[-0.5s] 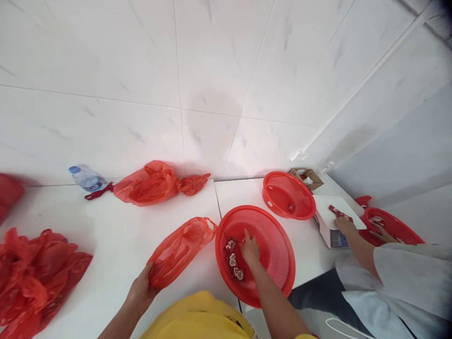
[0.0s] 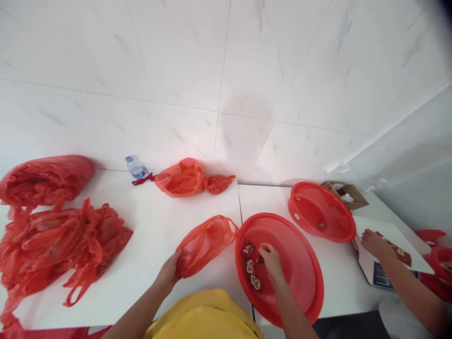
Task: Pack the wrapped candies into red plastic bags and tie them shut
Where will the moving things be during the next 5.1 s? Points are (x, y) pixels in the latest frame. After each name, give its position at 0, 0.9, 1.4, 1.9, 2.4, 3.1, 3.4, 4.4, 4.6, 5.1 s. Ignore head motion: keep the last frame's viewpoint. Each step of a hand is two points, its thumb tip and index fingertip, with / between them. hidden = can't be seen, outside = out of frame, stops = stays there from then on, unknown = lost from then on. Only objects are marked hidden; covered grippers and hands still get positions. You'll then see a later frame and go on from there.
red wrapped candy: (259, 257) (209, 241) (209, 241) (209, 241) (209, 241) (209, 241) (209, 241) hidden hidden hidden
handful of red-and-white wrapped candies: (249, 258) (249, 258) (249, 258) (248, 252) (248, 249) (245, 250) (222, 239) (204, 244) stops
red-and-white wrapped candy: (255, 282) (255, 282) (255, 282) (255, 282) (255, 282) (255, 282) (255, 278) (253, 269) (249, 249) (229, 239)
right hand: (259, 248)/(258, 247) (242, 237)/(239, 236) unknown

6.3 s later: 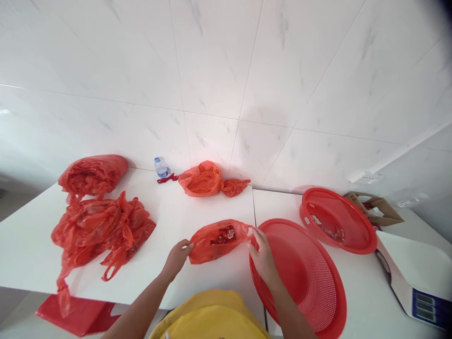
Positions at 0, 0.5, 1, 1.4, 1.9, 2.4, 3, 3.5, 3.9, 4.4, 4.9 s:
red plastic bag: (219, 241) (219, 230) (216, 241) (216, 242) (217, 242) (216, 250) (202, 266) (216, 255) (225, 252) (231, 249) (222, 263)
large red plastic colander: (298, 280) (298, 280) (296, 280) (314, 286) stops
left hand: (195, 244)/(192, 249) (188, 225)/(187, 222) (189, 238)/(188, 234) (187, 234)/(189, 238) (189, 240)/(192, 239) (184, 229)/(185, 231) (157, 285)/(164, 256) (204, 249)/(205, 247) (208, 242)/(215, 238) (216, 230)/(220, 234) (219, 237)/(214, 248)
right hand: (250, 242)/(251, 227) (258, 243)/(257, 227) (254, 276)/(257, 257) (269, 286)/(272, 273) (238, 250)/(243, 251) (265, 250)/(263, 252) (231, 289)/(243, 255) (241, 250)/(231, 247) (260, 243)/(251, 236) (270, 225)/(265, 228) (240, 236)/(225, 232)

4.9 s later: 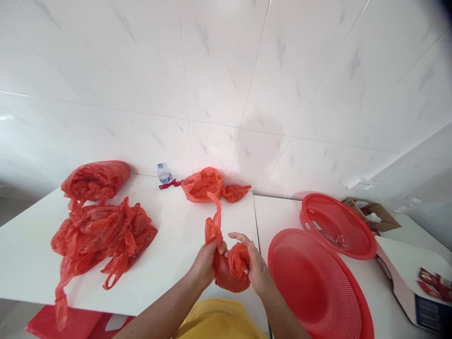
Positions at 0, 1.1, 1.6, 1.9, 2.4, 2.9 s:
red plastic bag: (229, 266) (229, 265) (226, 261) (232, 264) (230, 261) (238, 251)
left hand: (225, 241)/(220, 252) (228, 236)/(237, 259) (228, 237)/(222, 243) (238, 252)/(232, 253) (228, 247)/(229, 250) (228, 256)/(229, 264)
right hand: (247, 240)/(231, 237) (237, 244)/(235, 257) (230, 253)/(231, 244) (236, 250)/(233, 241) (246, 241)/(238, 239) (253, 233)/(251, 230)

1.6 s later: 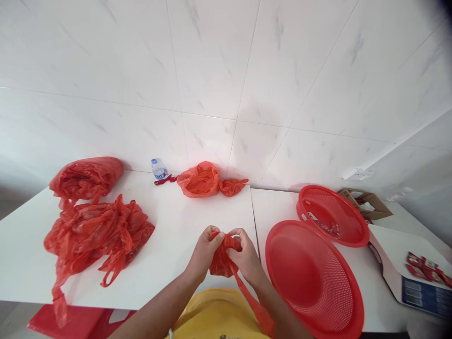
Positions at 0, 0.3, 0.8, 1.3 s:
red plastic bag: (223, 256) (229, 259) (227, 255) (235, 245)
left hand: (225, 232)/(219, 238) (235, 247)/(229, 248) (225, 242)/(227, 245) (226, 251)/(226, 259)
right hand: (227, 248)/(229, 238) (234, 244)/(230, 235) (243, 235)/(235, 234) (251, 227)/(249, 224)

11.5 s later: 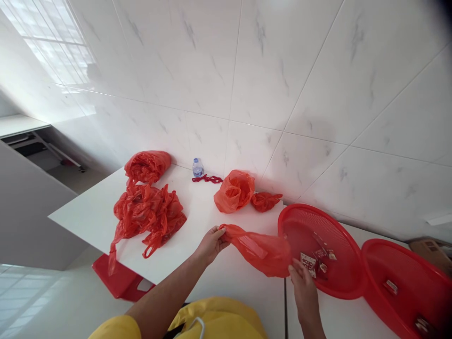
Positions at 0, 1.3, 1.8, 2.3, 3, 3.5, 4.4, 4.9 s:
red plastic bag: (260, 251) (257, 257) (242, 255) (250, 256) (247, 259) (248, 262) (254, 280) (245, 280)
left hand: (226, 228)/(223, 230) (235, 267)/(234, 252) unknown

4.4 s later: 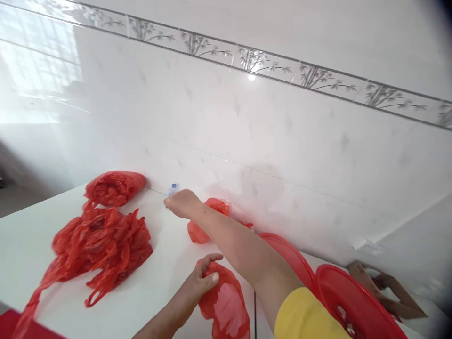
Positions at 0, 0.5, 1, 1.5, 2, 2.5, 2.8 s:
red plastic bag: (225, 301) (216, 298) (213, 307) (211, 319) (226, 329) outside (248, 333)
left hand: (219, 272)/(222, 257) (197, 237)/(211, 232) (207, 266)/(213, 246) (206, 287)/(208, 260) (215, 290)/(222, 268) (246, 297)/(251, 295) (237, 296)/(231, 284)
right hand: (177, 205)/(175, 210) (145, 215)/(144, 218) (118, 234)/(116, 241) (90, 261)/(93, 267) (142, 248)/(142, 255) (202, 248)/(201, 251) (233, 255)/(232, 257)

